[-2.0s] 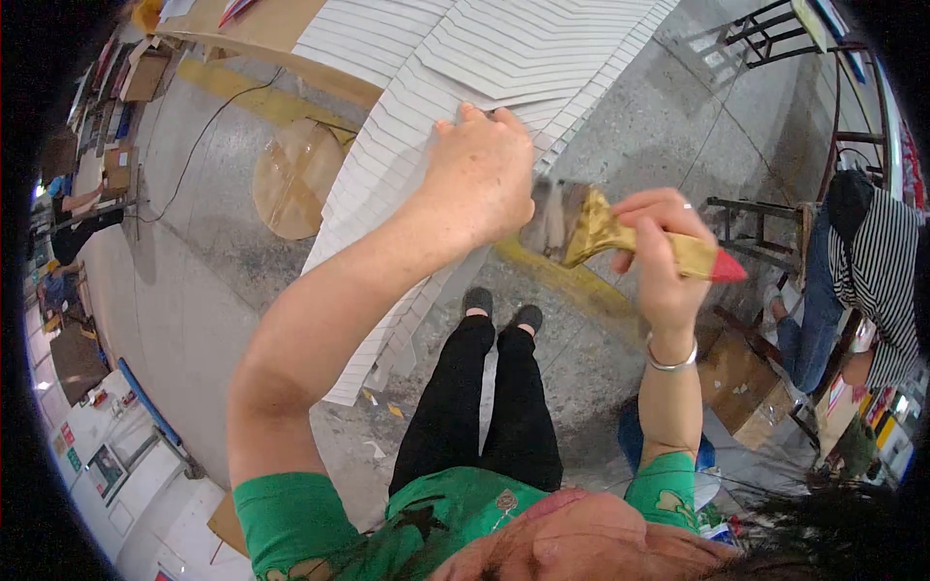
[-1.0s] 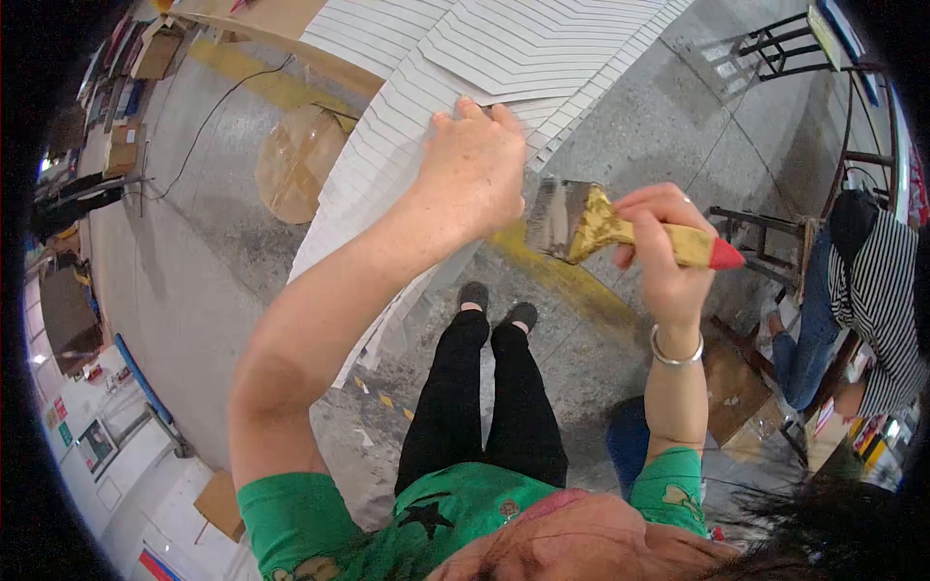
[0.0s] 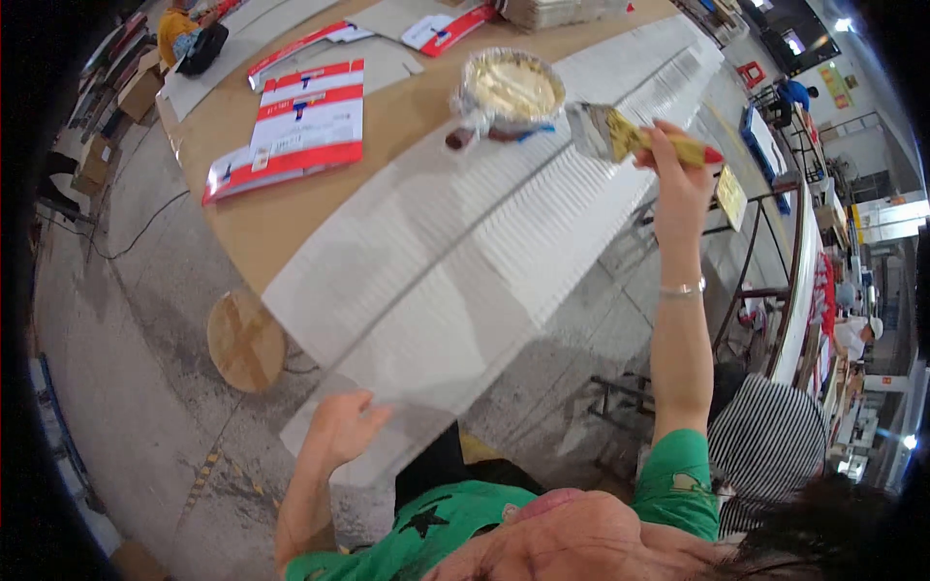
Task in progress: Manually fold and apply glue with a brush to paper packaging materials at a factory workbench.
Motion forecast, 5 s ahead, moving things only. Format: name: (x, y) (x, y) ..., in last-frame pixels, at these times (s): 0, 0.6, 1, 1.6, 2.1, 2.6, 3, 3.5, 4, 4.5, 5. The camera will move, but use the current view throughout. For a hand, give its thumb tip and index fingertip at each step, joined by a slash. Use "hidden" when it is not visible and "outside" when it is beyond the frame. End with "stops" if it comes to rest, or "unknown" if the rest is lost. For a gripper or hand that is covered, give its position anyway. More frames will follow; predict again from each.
yellow glue brush with red tip: (636, 139) (546, 73) (557, 58) (610, 109) (672, 245) (662, 237) (659, 227) (662, 217) (661, 230) (648, 243) (658, 245)
fanned stack of white cardboard blanks: (509, 283) (509, 283) (509, 283) (509, 283) (509, 283) (547, 199) (545, 199) (547, 201) (547, 198) (532, 214) (535, 213)
left hand: (388, 416)/(369, 397) (351, 331)/(343, 313) (385, 323)/(378, 305) (468, 301)/(463, 283) (596, 224)/(590, 206) (591, 222)/(586, 218) (591, 220)/(586, 217) (590, 222)/(586, 218) (593, 218)/(587, 217) (568, 253)/(556, 238) (568, 251)/(554, 247)
right hand: (658, 132)/(650, 127) (552, 55)/(553, 62) (568, 42)/(563, 50) (656, 107)/(639, 114) (700, 241)/(690, 244) (680, 231)/(674, 234) (676, 217)/(669, 222) (680, 207)/(673, 212) (671, 220)/(666, 225) (663, 233)/(658, 239) (679, 234)/(670, 238)

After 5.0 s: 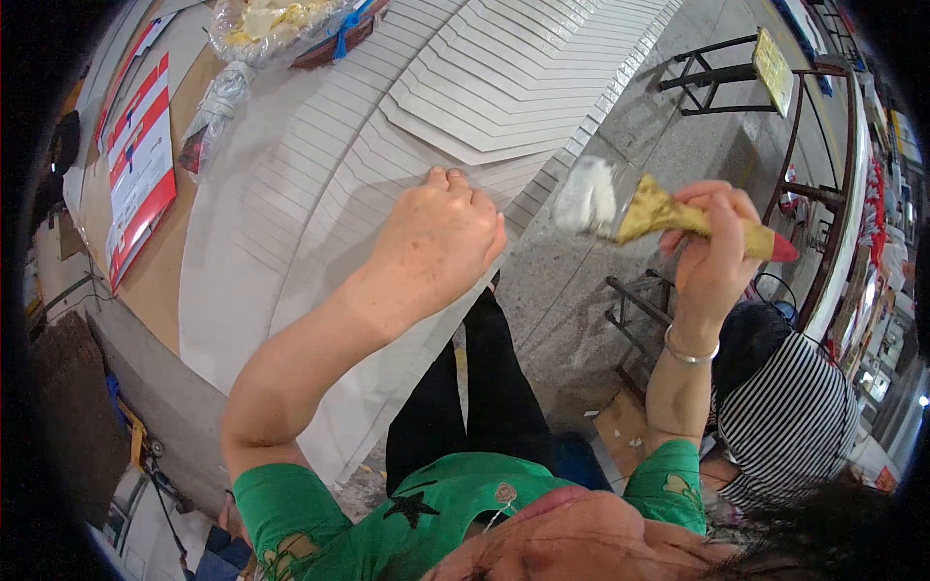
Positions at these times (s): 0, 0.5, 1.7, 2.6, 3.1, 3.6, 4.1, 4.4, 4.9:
yellow glue brush with red tip: (666, 214) (600, 267) (569, 323) (578, 327) (520, 392) (501, 410) (478, 432) (460, 446) (486, 462)
fanned stack of white cardboard blanks: (477, 123) (475, 122) (450, 148) (417, 203) (398, 216) (394, 230) (379, 258) (374, 276) (362, 304)
left hand: (489, 224)/(463, 220) (491, 217)/(467, 218) (450, 270)/(432, 262) (416, 311)/(396, 309) (422, 313)/(401, 318) (428, 316)/(403, 314) (389, 369)/(370, 364) (392, 366)/(374, 364) (380, 389)/(356, 380)
right hand: (710, 196)/(691, 202) (628, 244)/(618, 253) (610, 295)/(598, 305) (623, 323)/(605, 324) (550, 371)/(540, 374) (532, 398)/(523, 400) (501, 421)/(497, 423) (478, 436)/(480, 435) (517, 465)/(508, 467)

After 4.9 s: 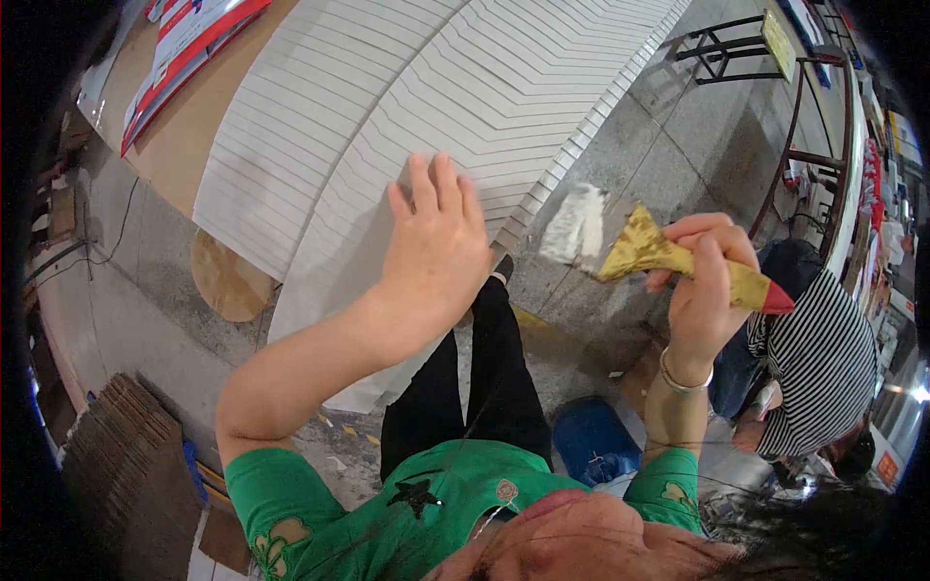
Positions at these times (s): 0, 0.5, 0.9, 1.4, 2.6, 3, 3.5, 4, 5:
yellow glue brush with red tip: (654, 253) (591, 267) (593, 332) (556, 339) (481, 407) (482, 438) (470, 417) (455, 442) (443, 443)
fanned stack of white cardboard blanks: (494, 87) (481, 103) (459, 144) (432, 166) (398, 231) (382, 259) (382, 270) (372, 285) (369, 306)
left hand: (491, 202)/(462, 189) (472, 234)/(447, 231) (456, 262)/(433, 240) (420, 290)/(403, 282) (403, 330)/(386, 325) (392, 354)/(371, 336) (380, 372)/(371, 351) (380, 374)/(369, 359) (366, 399)/(365, 372)
right hand: (696, 236)/(683, 247) (605, 267)/(606, 269) (628, 320)/(617, 322) (574, 319)/(568, 321) (510, 393)/(507, 395) (502, 438)/(500, 433) (475, 424)/(477, 425) (462, 441)/(464, 441) (453, 445)/(453, 445)

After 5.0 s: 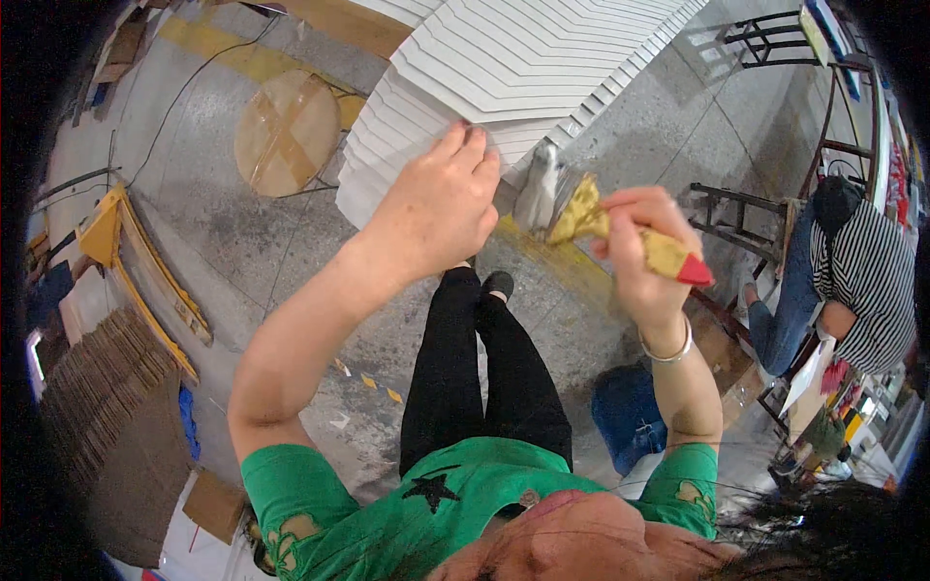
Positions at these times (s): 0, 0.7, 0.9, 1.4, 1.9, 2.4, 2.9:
yellow glue brush with red tip: (603, 224) (604, 253) (599, 252) (585, 261) (702, 262) (711, 281) (663, 241)
fanned stack of white cardboard blanks: (530, 51) (520, 56) (522, 50) (528, 49) (519, 56) (511, 23) (490, 78)
left hand: (474, 200)/(486, 155) (470, 195)/(484, 156) (470, 190)/(486, 152) (471, 189)/(484, 161) (517, 235)/(532, 198) (496, 187)/(468, 181) (348, 334)/(343, 288)
right hand: (618, 222)/(617, 225) (616, 236)/(617, 241) (620, 240)/(622, 243) (606, 248)/(605, 253) (748, 273)/(727, 266) (763, 287)/(747, 281) (723, 247)/(701, 245)

